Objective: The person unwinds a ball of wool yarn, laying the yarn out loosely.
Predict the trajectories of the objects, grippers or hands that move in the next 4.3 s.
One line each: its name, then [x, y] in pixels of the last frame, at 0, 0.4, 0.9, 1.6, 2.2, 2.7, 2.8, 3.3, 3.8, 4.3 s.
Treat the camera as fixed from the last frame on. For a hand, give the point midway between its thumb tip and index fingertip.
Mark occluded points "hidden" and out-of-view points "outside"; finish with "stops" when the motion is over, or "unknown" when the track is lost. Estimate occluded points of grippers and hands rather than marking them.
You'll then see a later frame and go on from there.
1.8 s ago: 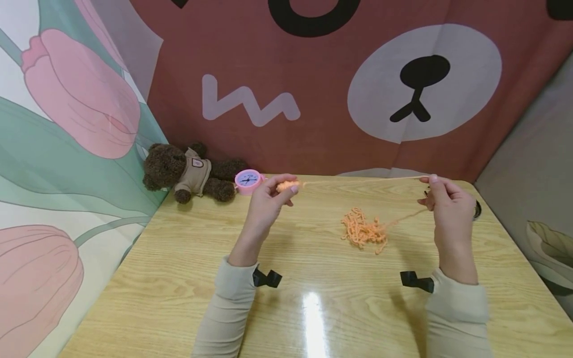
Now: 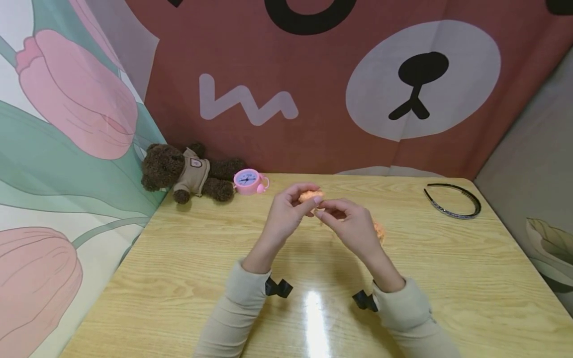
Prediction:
small orange yarn ball: [311, 196] [310, 196] [309, 194] [302, 189] [301, 190] [299, 189] [296, 185] [289, 184] [287, 183] [280, 181]
left hand: [323, 193] [322, 193] [320, 191] [311, 184] [309, 187] [304, 184] [301, 182] [293, 177] stops
right hand: [320, 210] [328, 205] [351, 192] [365, 185] [381, 181] [395, 179] [392, 179] [393, 180] [403, 179] [415, 177]

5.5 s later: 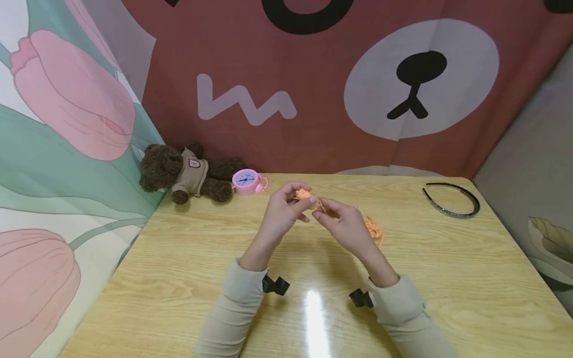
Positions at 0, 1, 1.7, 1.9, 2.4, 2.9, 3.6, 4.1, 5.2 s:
small orange yarn ball: [304, 196] [293, 192] [285, 189] [285, 189] [288, 189] [300, 196] [310, 201] [306, 199] [291, 185]
left hand: [316, 194] [307, 190] [299, 185] [298, 184] [299, 184] [313, 194] [321, 200] [317, 196] [297, 182]
right hand: [318, 205] [379, 182] [428, 176] [440, 179] [429, 184] [343, 193] [318, 208] [338, 198] [407, 178]

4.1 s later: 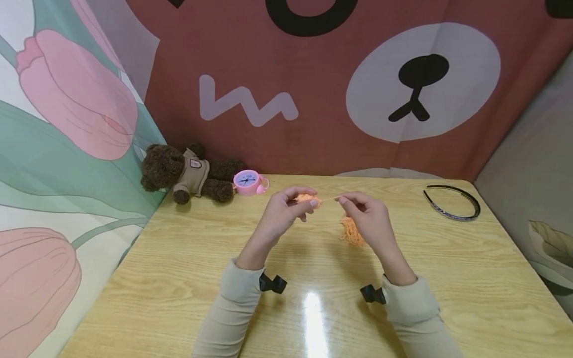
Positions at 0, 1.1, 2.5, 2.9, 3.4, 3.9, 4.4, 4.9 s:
small orange yarn ball: [308, 200] [293, 186] [285, 186] [284, 184] [275, 184] [286, 185] [311, 196] [313, 200]
left hand: [319, 197] [299, 183] [291, 182] [289, 182] [283, 181] [295, 183] [318, 193] [321, 198]
right hand: [340, 199] [409, 180] [439, 179] [447, 180] [464, 183] [440, 189] [341, 202] [335, 211]

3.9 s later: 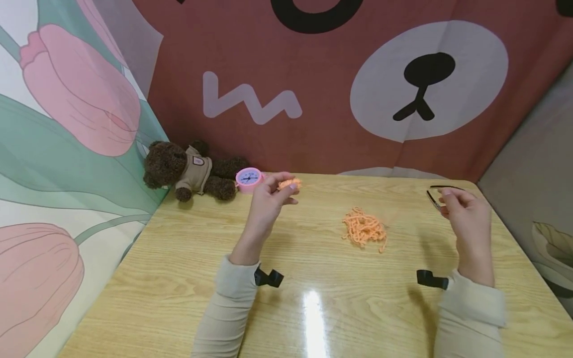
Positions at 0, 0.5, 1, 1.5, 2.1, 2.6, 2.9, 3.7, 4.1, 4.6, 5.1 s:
small orange yarn ball: [289, 184] [315, 195] [316, 199] [305, 191] [295, 188] [291, 184] [290, 189] [288, 200] [287, 206] [284, 198] [292, 193]
left hand: [298, 182] [322, 192] [325, 198] [313, 186] [301, 186] [299, 180] stops
right hand: [445, 189] [345, 201] [339, 210] [364, 192] [391, 184] [437, 177] [444, 178] [463, 180] [464, 182] [464, 183] [466, 188]

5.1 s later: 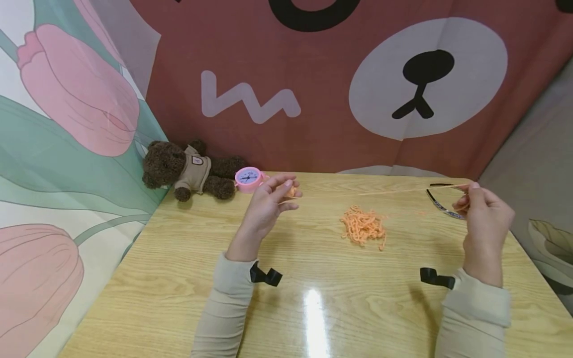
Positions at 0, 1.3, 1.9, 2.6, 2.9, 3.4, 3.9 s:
small orange yarn ball: [291, 192] [301, 198] [299, 192] [291, 183] [289, 182] [282, 180] [288, 182]
left hand: [296, 179] [318, 198] [310, 189] [296, 179] [294, 179] [287, 176] [289, 177]
right hand: [465, 186] [369, 185] [405, 176] [451, 176] [467, 177] [487, 184] [461, 190]

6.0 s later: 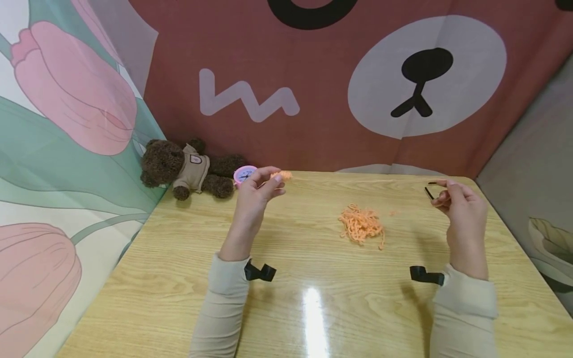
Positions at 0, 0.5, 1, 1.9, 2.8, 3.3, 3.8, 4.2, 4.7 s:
small orange yarn ball: [282, 176] [270, 172] [304, 186] [312, 194] [289, 179] [280, 172] [280, 179] [298, 186] [312, 199]
left hand: [284, 174] [270, 170] [305, 190] [319, 192] [291, 175] [282, 171] [282, 169] [307, 183] [321, 191]
right hand: [447, 180] [455, 187] [394, 185] [357, 192] [455, 177] [484, 186] [473, 189] [389, 184] [332, 202]

